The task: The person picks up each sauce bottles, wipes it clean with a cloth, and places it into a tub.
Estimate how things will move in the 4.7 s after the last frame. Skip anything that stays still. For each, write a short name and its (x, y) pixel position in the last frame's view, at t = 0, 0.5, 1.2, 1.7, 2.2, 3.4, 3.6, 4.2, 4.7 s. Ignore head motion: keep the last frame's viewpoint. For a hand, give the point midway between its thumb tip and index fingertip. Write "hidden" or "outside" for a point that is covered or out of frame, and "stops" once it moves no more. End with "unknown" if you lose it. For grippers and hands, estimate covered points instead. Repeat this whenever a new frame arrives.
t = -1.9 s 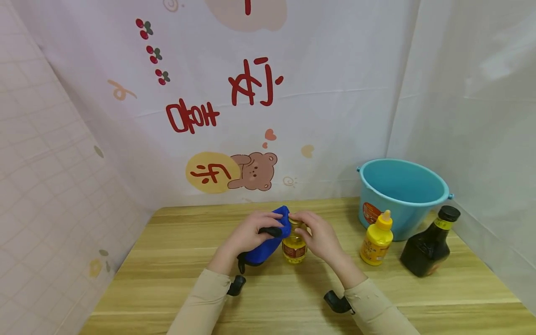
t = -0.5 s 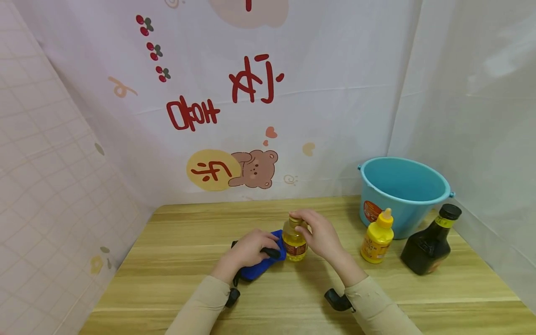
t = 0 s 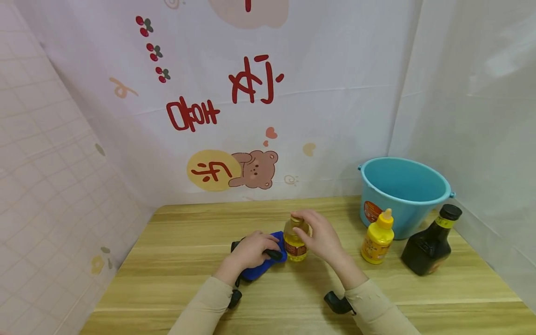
blue cleaning cloth: (265, 258) (263, 258) (259, 245) (266, 235) (268, 240) (264, 257) (264, 259) (261, 259) (260, 236)
left hand: (275, 256) (273, 254) (269, 238) (277, 229) (279, 234) (274, 252) (274, 254) (271, 253) (270, 228)

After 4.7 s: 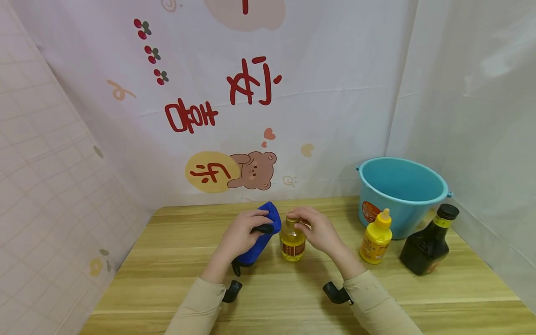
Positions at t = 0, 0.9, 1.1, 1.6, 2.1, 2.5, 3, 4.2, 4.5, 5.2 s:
blue cleaning cloth: (259, 237) (267, 241) (266, 244) (264, 249) (262, 255) (263, 259) (264, 262) (254, 257) (251, 256) (249, 257)
left hand: (269, 229) (278, 236) (277, 238) (275, 243) (273, 250) (273, 255) (274, 258) (263, 254) (259, 252) (257, 252)

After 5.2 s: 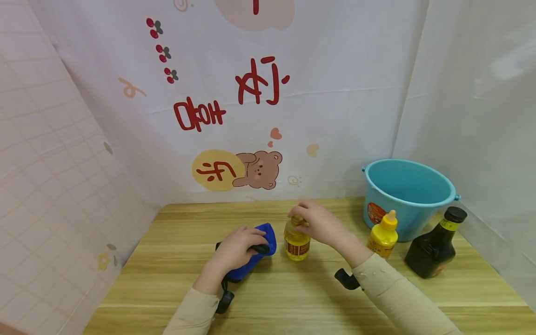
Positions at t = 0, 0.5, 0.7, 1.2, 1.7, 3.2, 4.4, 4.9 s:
clear oil bottle with gold cap: (297, 239) (299, 241) (301, 242) (312, 227) (347, 183) (391, 173) (388, 186) (387, 188)
right hand: (293, 225) (295, 226) (298, 225) (313, 209) (353, 158) (393, 155) (385, 179) (384, 183)

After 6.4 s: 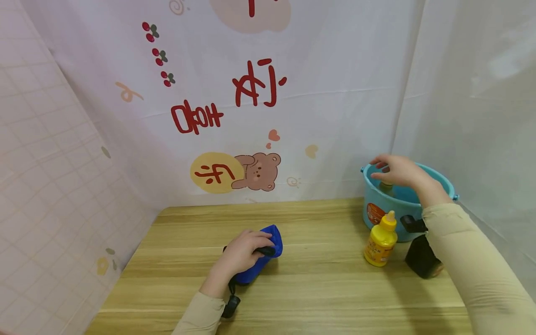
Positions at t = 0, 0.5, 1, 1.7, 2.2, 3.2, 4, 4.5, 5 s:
blue cleaning cloth: (260, 256) (264, 256) (272, 255) (287, 252) (294, 252) (298, 255) (287, 245) (276, 233) (272, 230)
yellow squeeze bottle: (380, 241) (380, 241) (380, 241) (380, 241) (380, 242) (381, 240) (350, 244) (320, 232) (306, 233)
left hand: (269, 252) (274, 253) (282, 251) (296, 247) (303, 247) (305, 251) (295, 239) (284, 227) (280, 223)
right hand: (373, 171) (384, 179) (395, 193) (391, 215) (389, 221) (390, 222) (359, 228) (327, 217) (310, 217)

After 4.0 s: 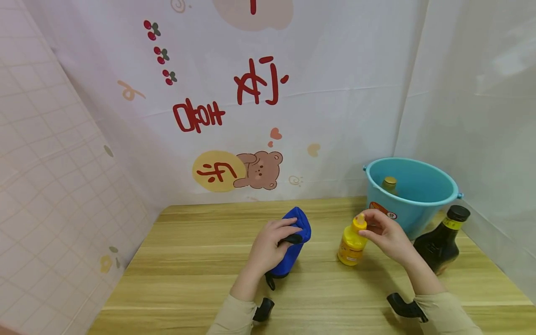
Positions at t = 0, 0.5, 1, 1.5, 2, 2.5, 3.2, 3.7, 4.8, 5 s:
blue cleaning cloth: (290, 243) (278, 232) (275, 228) (275, 228) (281, 232) (285, 236) (283, 242) (279, 248) (276, 258) (273, 257)
yellow squeeze bottle: (353, 242) (323, 231) (308, 231) (305, 231) stops
left hand: (298, 238) (286, 225) (282, 221) (283, 220) (289, 225) (292, 226) (289, 229) (288, 238) (287, 255) (283, 254)
right hand: (361, 226) (330, 215) (312, 215) (306, 215) stops

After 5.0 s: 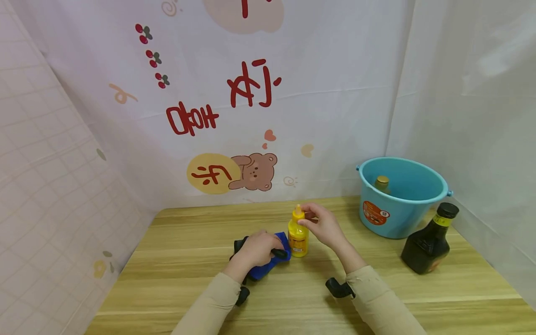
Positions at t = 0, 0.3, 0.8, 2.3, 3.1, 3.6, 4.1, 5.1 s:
blue cleaning cloth: (269, 258) (262, 247) (267, 231) (274, 242) (272, 251) (272, 256) (270, 257) (269, 236)
left hand: (279, 255) (272, 242) (277, 224) (282, 241) (282, 249) (282, 253) (280, 254) (279, 230)

